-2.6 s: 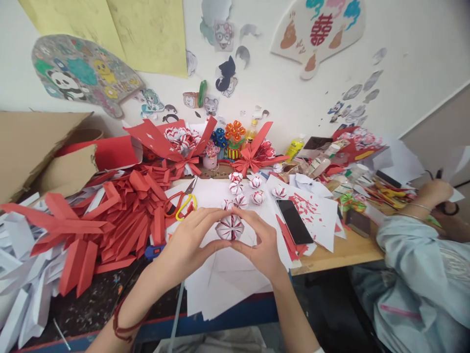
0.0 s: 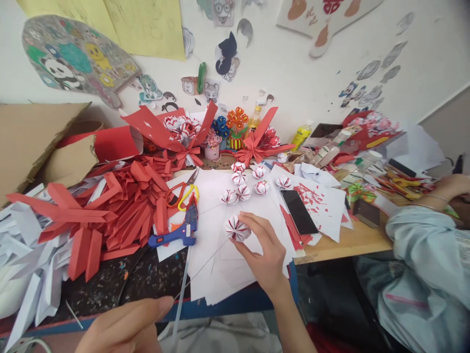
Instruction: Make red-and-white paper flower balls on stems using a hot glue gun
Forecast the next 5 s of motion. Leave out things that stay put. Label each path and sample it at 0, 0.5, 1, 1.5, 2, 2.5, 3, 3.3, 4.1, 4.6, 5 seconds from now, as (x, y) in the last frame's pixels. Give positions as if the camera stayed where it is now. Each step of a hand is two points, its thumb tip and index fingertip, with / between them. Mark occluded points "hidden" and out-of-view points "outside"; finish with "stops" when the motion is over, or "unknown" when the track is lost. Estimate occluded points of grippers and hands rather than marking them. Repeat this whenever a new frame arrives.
red-and-white paper flower ball: (237, 228) (238, 229) (234, 235) (240, 244) (241, 246) (242, 244) (244, 235) (238, 236) (192, 175) (172, 178) (172, 180)
blue hot glue gun: (183, 232) (183, 232) (183, 232) (183, 232) (183, 232) (183, 232) (183, 232) (187, 230) (176, 239) (172, 245) (173, 246)
thin wire stem: hidden hidden hidden (230, 200) (247, 199) (243, 196) (262, 198) (250, 203) (174, 145) (147, 138) (143, 141)
right hand: (239, 236)/(239, 218) (239, 237)/(239, 220) (230, 245)/(234, 221) (232, 263)/(239, 227) (232, 262)/(240, 228) (232, 258)/(237, 227) (240, 246)/(243, 223) (237, 246)/(239, 224) (191, 175)/(192, 164) (162, 180)/(169, 170) (163, 182)/(169, 173)

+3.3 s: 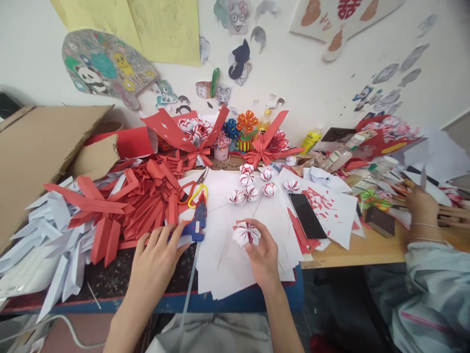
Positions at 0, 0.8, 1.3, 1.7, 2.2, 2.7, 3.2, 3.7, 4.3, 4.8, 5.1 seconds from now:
red-and-white paper flower ball: (246, 233) (205, 173) (186, 175) (186, 177) (188, 178) (192, 182) (193, 183) (196, 191) (200, 201) (200, 208) (200, 209)
blue hot glue gun: (196, 226) (185, 234) (180, 239) (181, 239) (180, 240) (179, 240) (164, 239) (140, 247) (133, 258) (142, 259) (142, 261)
thin wire stem: (258, 203) (190, 145) (167, 138) (163, 141) (164, 141) (165, 146) (167, 149) (159, 172) (166, 212) (176, 267) (154, 266)
left hand: (185, 242)/(184, 224) (154, 250)/(171, 226) (152, 253)/(168, 231) (154, 252)/(168, 231) (155, 251)/(168, 232) (153, 252)/(166, 232) (144, 257)/(149, 235) (134, 265)/(139, 243) (126, 270)/(144, 257) (130, 272)/(149, 265) (131, 272)/(153, 259)
right hand: (245, 243)/(246, 222) (205, 173)/(205, 163) (179, 176)/(184, 168) (179, 178)/(184, 171) (182, 180)/(187, 172) (187, 187)/(189, 175) (188, 188)/(191, 176) (191, 196)/(191, 184) (200, 218)/(195, 190) (200, 226)/(192, 196) (200, 228)/(192, 197)

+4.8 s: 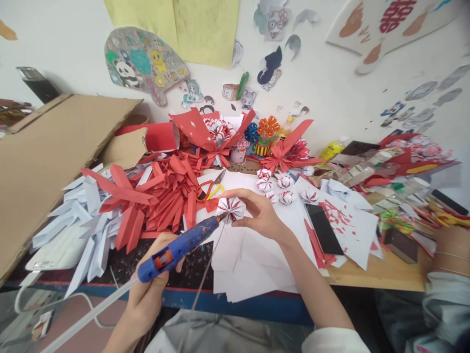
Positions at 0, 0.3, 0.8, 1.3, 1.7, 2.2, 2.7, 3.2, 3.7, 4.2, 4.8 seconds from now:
red-and-white paper flower ball: (231, 209) (231, 210) (233, 210) (233, 210) (235, 211) (241, 214) (244, 216) (246, 217) (269, 206) (280, 221) (277, 221)
blue hot glue gun: (175, 252) (175, 253) (177, 251) (182, 253) (190, 266) (195, 276) (197, 273) (200, 273) (193, 235) (200, 222) (205, 221)
thin wire stem: (208, 265) (189, 261) (154, 253) (156, 219) (170, 176) (158, 196) (164, 205) (165, 204) (247, 249) hidden hidden
left hand: (164, 263)/(176, 258) (165, 263)/(180, 253) (166, 264)/(178, 263) (168, 261)/(185, 248) (171, 269)/(187, 249) (175, 278)/(192, 255) (173, 276)/(192, 256) (181, 274)/(192, 255) (170, 246)/(185, 226) (172, 219)/(197, 211) (179, 219)/(202, 211)
right hand: (230, 227)/(224, 197) (230, 228)/(224, 197) (231, 230)/(224, 197) (231, 229)/(226, 197) (230, 229)/(230, 199) (234, 222)/(242, 203) (240, 221)/(247, 206) (242, 222)/(249, 208) (259, 213)/(273, 195) (275, 227)/(280, 210) (272, 227)/(277, 210)

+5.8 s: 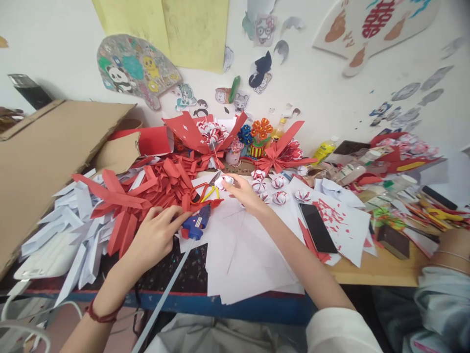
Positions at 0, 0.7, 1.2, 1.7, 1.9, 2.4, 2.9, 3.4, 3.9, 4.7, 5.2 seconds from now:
red-and-white paper flower ball: (224, 183) (217, 189) (217, 191) (218, 193) (218, 194) (227, 188) (218, 199) (228, 191) (243, 198) (246, 189) (242, 197)
blue hot glue gun: (195, 225) (199, 224) (199, 230) (197, 237) (197, 237) (194, 244) (203, 244) (202, 233) (198, 237) stops
thin wire stem: (214, 157) (197, 155) (197, 158) hidden hidden hidden hidden hidden hidden hidden hidden
left hand: (169, 226)/(190, 214) (172, 226)/(193, 215) (168, 235)/(194, 221) (164, 242)/(190, 227) (164, 242)/(189, 227) (160, 247)/(187, 233) (170, 247)/(196, 235) (177, 234)/(196, 226) (233, 188)/(234, 165) (251, 173)/(248, 179) (244, 180)/(242, 184)
right hand: (221, 181)/(221, 177) (212, 188)/(214, 187) (210, 191)/(213, 189) (213, 191)/(215, 189) (213, 192)/(215, 190) (221, 187)/(220, 185) (212, 198)/(213, 201) (227, 193)/(221, 184) (241, 213)/(239, 188) (237, 198)/(242, 181) (233, 202)/(238, 187)

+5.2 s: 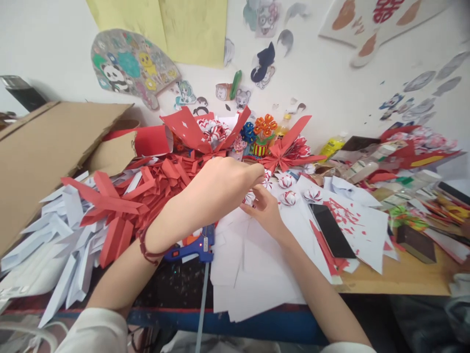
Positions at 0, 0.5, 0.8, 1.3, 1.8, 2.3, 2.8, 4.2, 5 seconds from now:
blue hot glue gun: (198, 246) (198, 246) (201, 245) (212, 234) stops
left hand: (254, 178)/(251, 184) (204, 202)/(213, 206) (176, 258)/(182, 246) (193, 244)/(195, 237) (196, 233)/(196, 218) (268, 183)/(265, 170) (257, 173)/(253, 180) (260, 190)/(259, 184) unknown

